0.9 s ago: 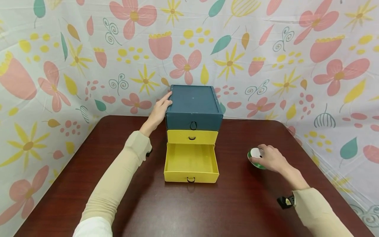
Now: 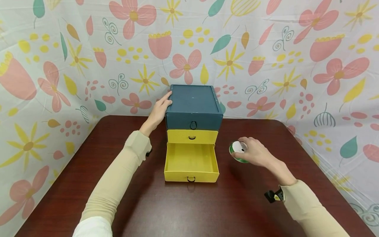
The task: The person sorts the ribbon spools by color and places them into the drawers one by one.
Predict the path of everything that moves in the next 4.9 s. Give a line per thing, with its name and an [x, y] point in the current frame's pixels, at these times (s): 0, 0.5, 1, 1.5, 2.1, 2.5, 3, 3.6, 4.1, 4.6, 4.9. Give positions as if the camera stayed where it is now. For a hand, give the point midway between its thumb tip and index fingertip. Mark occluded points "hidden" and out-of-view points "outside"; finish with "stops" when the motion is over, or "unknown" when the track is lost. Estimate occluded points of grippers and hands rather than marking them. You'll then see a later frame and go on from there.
green ribbon spool with white sides: [239, 151] [230, 150] [218, 151] [209, 153] [200, 155] [197, 156] [195, 161] [196, 157] stops
right hand: [242, 148] [233, 148] [220, 150] [210, 152] [201, 155] [198, 156] [198, 154] [196, 187] [194, 185] stops

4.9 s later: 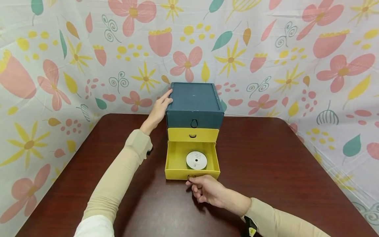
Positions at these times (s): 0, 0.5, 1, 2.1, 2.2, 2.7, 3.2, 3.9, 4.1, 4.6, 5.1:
yellow drawer with black loop handle: [192, 163] [193, 163] [192, 162] [193, 158] [193, 158] [192, 156] [193, 154] [192, 151] [192, 150] stops
right hand: [194, 183] [194, 185] [194, 184] [195, 176] [195, 176] [194, 173] [194, 168] [194, 162] [194, 160] [194, 157] [194, 154]

